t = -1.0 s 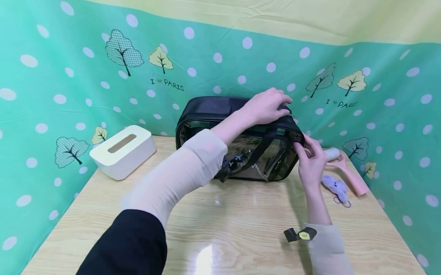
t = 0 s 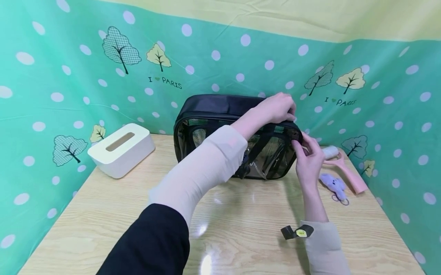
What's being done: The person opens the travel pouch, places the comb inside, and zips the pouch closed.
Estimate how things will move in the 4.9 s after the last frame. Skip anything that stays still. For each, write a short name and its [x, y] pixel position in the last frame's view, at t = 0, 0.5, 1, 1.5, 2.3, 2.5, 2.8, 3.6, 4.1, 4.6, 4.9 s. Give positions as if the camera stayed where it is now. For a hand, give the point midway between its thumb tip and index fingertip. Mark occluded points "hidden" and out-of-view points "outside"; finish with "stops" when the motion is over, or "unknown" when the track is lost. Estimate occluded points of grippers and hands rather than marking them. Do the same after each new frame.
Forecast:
left hand: [294, 119] [294, 110] [288, 104] [288, 103] [284, 101] [280, 102] [276, 102] [260, 97] [252, 95] [241, 94] [230, 94]

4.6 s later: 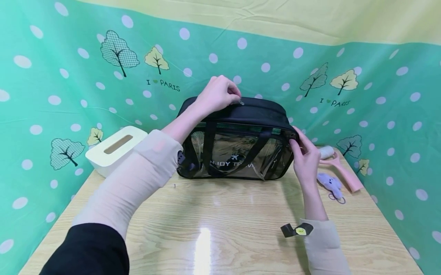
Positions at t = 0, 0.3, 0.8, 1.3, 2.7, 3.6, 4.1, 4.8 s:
left hand: [238, 95] [228, 96] [221, 96] [211, 95] [187, 101] [171, 110] [167, 116] [164, 125]

